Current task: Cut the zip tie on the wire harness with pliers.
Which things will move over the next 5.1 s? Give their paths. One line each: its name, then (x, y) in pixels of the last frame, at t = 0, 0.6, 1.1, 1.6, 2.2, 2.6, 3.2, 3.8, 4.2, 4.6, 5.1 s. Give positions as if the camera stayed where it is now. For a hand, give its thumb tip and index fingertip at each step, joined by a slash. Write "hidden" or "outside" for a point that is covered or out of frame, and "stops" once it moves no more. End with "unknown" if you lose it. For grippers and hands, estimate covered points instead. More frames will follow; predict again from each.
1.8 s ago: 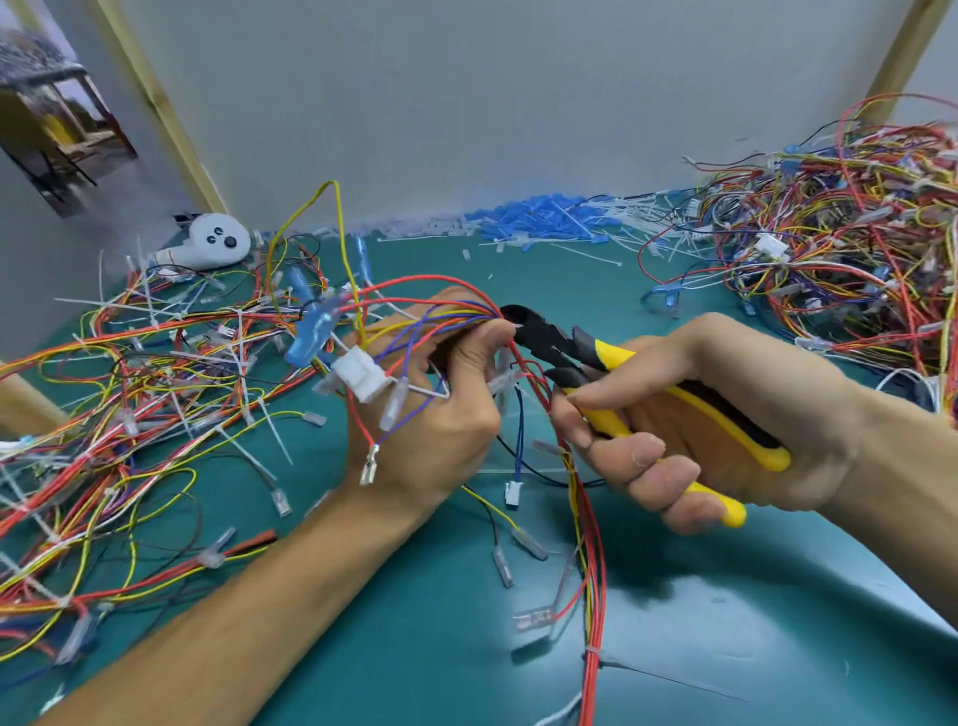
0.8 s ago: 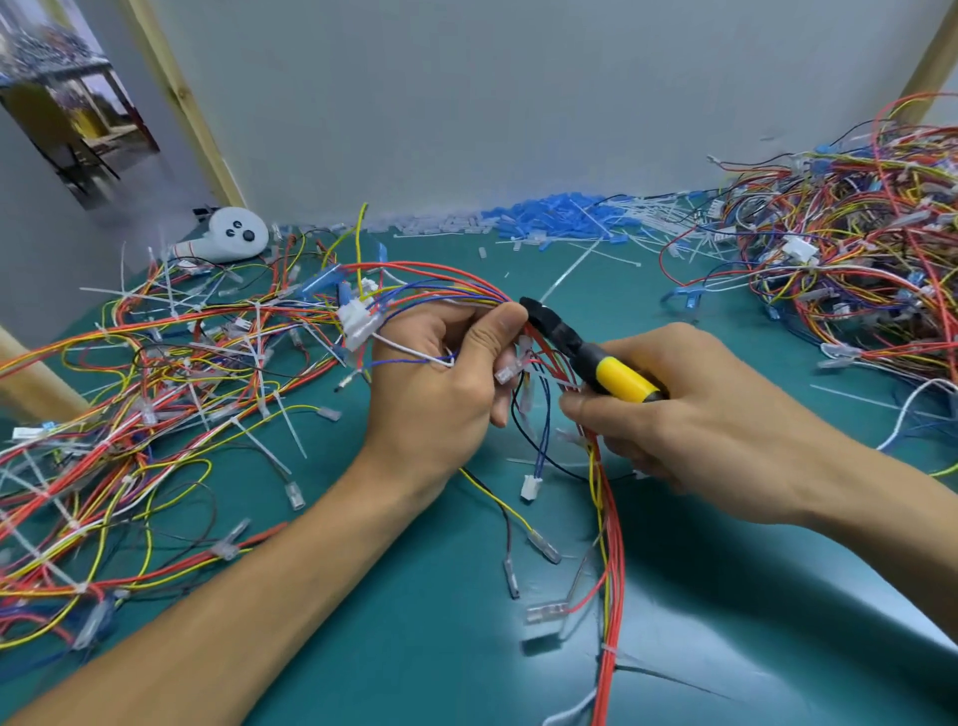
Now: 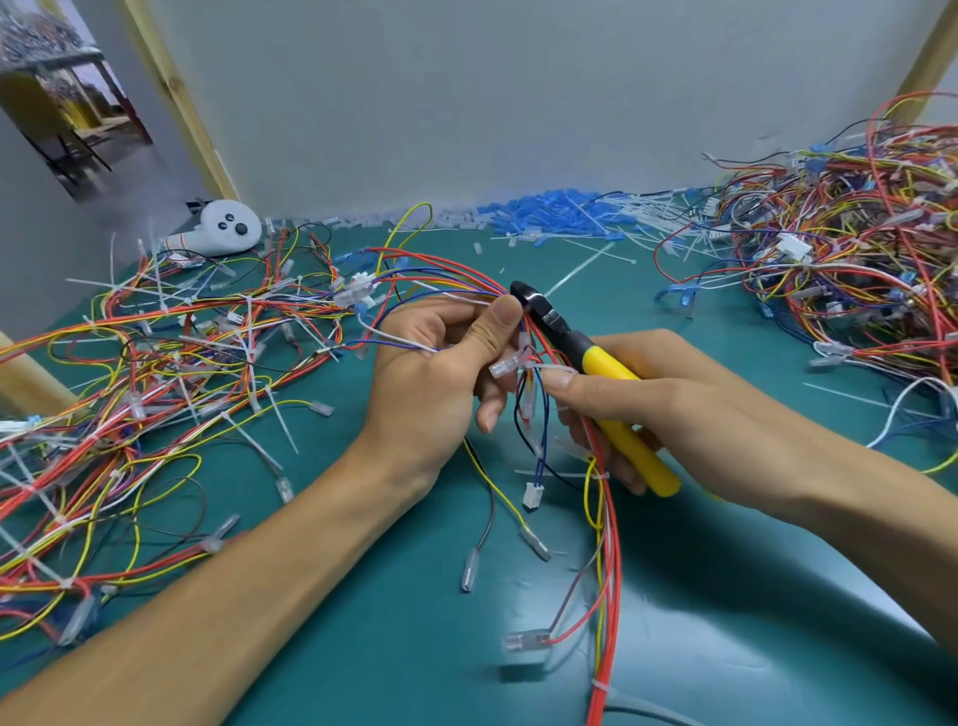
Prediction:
yellow-handled cutting pliers: (599, 365) (605, 366) (604, 369) (593, 374) (601, 364) (602, 363) (629, 334) (643, 320) (651, 310) (655, 310) (673, 303)
left hand: (516, 297)/(518, 361) (527, 304)/(489, 271) (521, 305)/(487, 285) (515, 306)/(488, 284) (523, 298)/(493, 282) (516, 298)/(482, 282) (493, 284)/(468, 278) (526, 337)/(511, 288) (538, 344)/(511, 298) (520, 352)/(510, 294) (525, 339)/(539, 315)
right hand: (544, 381)/(588, 429) (533, 397)/(608, 437) (545, 394)/(603, 431) (538, 374)/(609, 416) (545, 378)/(605, 422) (545, 384)/(558, 414) (566, 346)/(615, 397) (567, 357)/(620, 389) (585, 348)/(614, 373) (587, 331)/(625, 370) (603, 320)/(649, 340)

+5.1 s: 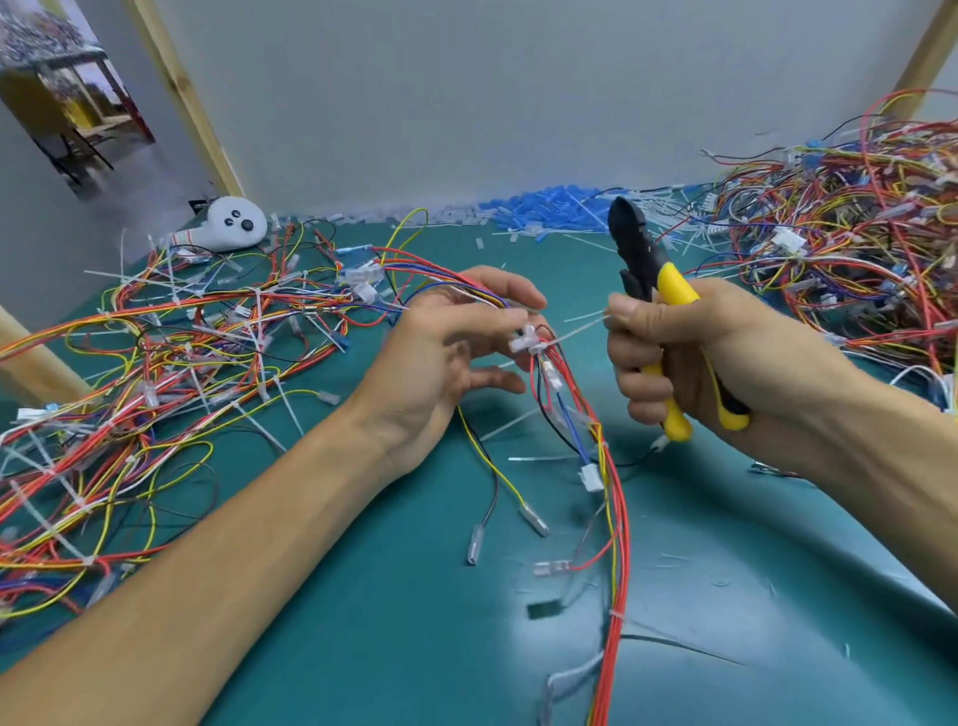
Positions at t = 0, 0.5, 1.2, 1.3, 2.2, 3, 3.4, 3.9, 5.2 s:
yellow-handled cutting pliers: (669, 292) (676, 277) (684, 270) (691, 265) (635, 334) (641, 345) (637, 350) (638, 349) (622, 354)
multicolored wire harness: (551, 352) (548, 363) (541, 362) (551, 365) (530, 324) (540, 338) (537, 340) (536, 339) (546, 348)
left hand: (526, 327)/(540, 305) (557, 337)/(562, 323) (549, 314)/(533, 337) (549, 318)/(537, 336) (523, 270)/(530, 270) (517, 289)/(533, 293) (531, 292)/(531, 271) (526, 289)/(507, 282) (532, 302)/(520, 294)
right hand: (601, 309)/(646, 328) (617, 287)/(643, 312) (617, 286)/(652, 313) (627, 277)/(652, 306) (589, 361)/(609, 366) (603, 379)/(615, 381) (599, 385)/(645, 400) (600, 385)/(639, 398) (581, 401)/(603, 430)

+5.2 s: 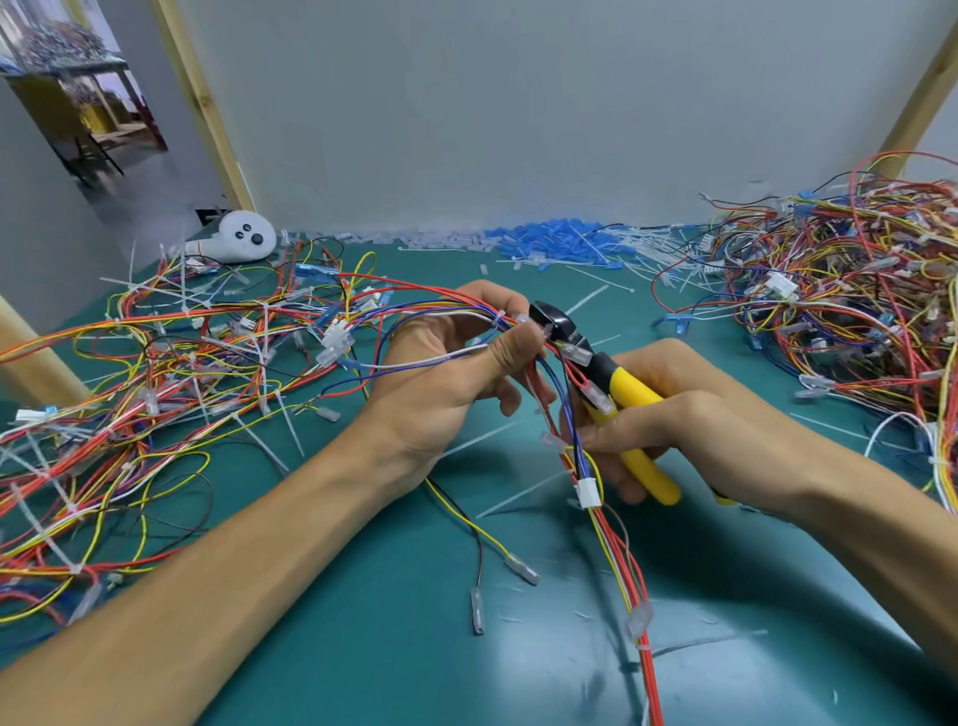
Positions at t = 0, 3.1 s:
right hand: (580, 431)/(600, 461) (588, 421)/(613, 429)

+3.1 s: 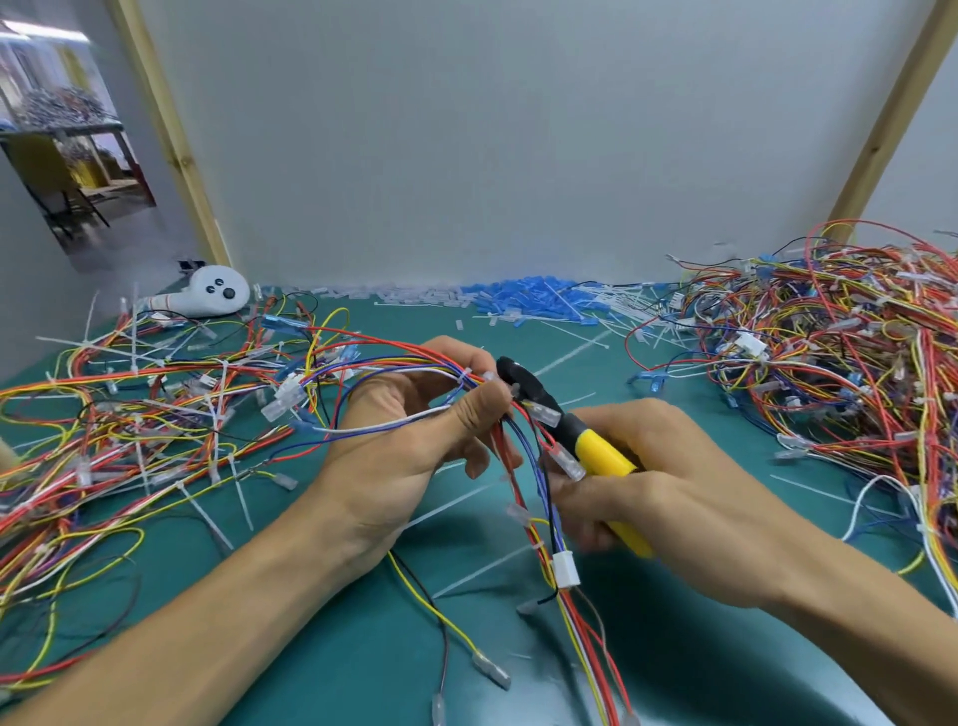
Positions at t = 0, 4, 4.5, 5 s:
yellow-handled cutting pliers: (593, 451) (592, 449) (608, 427) (625, 404)
multicolored wire harness: (518, 442) (509, 445) (506, 452) (501, 433)
right hand: (561, 492)/(589, 499) (550, 509)/(557, 501) unknown

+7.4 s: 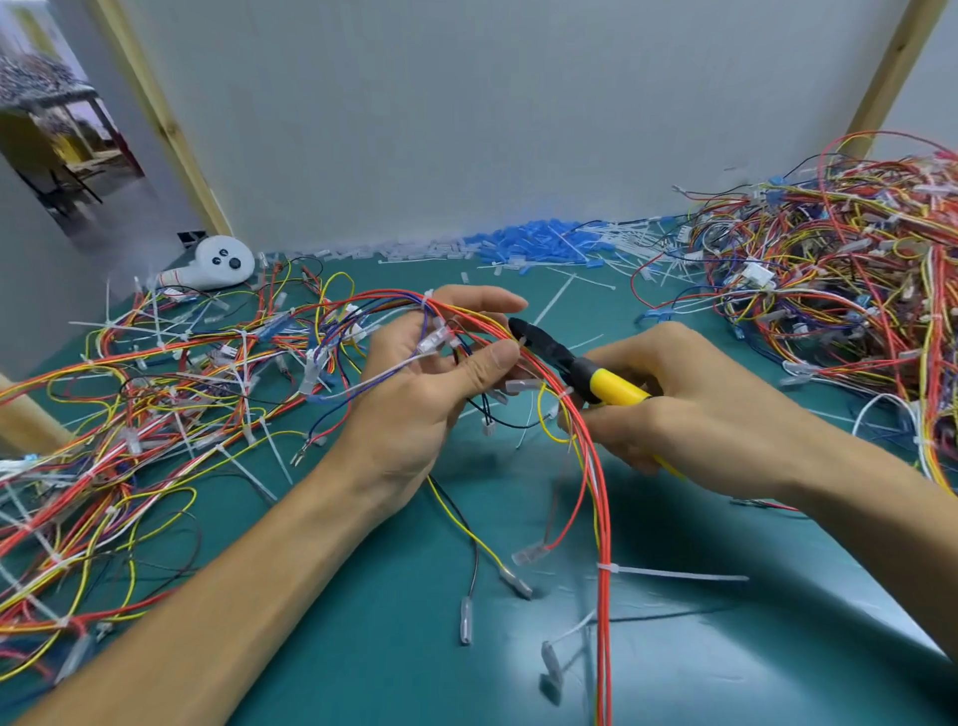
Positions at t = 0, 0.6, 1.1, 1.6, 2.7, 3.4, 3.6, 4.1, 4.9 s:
yellow-handled cutting pliers: (603, 385) (602, 386) (609, 393) (610, 407) (610, 399) (629, 362) (619, 415) (637, 456) (627, 440)
multicolored wire harness: (542, 371) (545, 369) (542, 367) (537, 380) (538, 375) (520, 369) (501, 370) (497, 379) (503, 384)
left hand: (510, 347)/(513, 309) (519, 348)/(527, 358) (516, 345)/(500, 315) (523, 359)/(500, 329) (520, 352)/(492, 329) (496, 333)/(469, 309) (478, 335)/(454, 303) (470, 331)/(445, 305) (471, 327)/(449, 305)
right hand: (570, 428)/(613, 439) (554, 421)/(585, 439) (573, 407)/(608, 473) (564, 428)/(617, 495) (575, 451)/(619, 472) (582, 387)/(594, 419) (555, 427)/(569, 482) (585, 440)/(618, 524) (578, 480)/(611, 504)

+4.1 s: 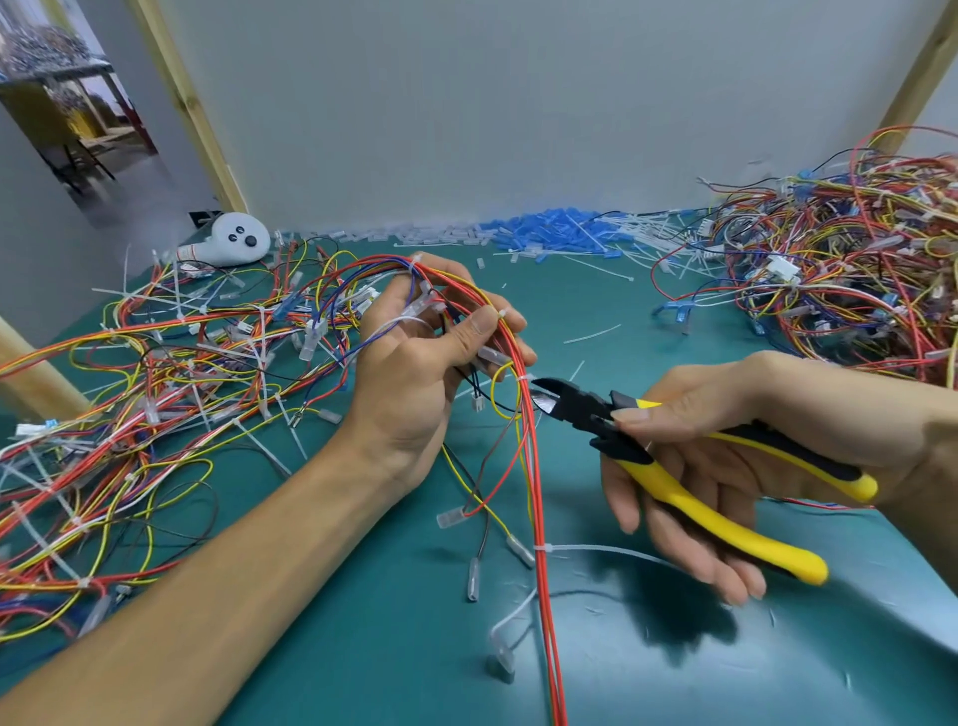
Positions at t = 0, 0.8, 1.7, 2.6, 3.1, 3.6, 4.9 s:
yellow-handled cutting pliers: (659, 443) (650, 426) (612, 372) (628, 354) (630, 357) (627, 374) (613, 377)
multicolored wire harness: (518, 362) (523, 368) (555, 351) (557, 350) (566, 352) (569, 363) (548, 377)
left hand: (493, 313)/(468, 286) (494, 309)/(473, 286) (521, 311)/(516, 297) (523, 313)/(512, 311) (527, 313)/(517, 307) (537, 326)/(534, 318) (532, 339)/(511, 316)
right hand: (607, 425)/(635, 511) (600, 465)/(630, 491) (567, 386)/(626, 419) (565, 374)/(610, 409) (573, 373)/(595, 395) (568, 394)/(616, 437) (570, 393)/(615, 422)

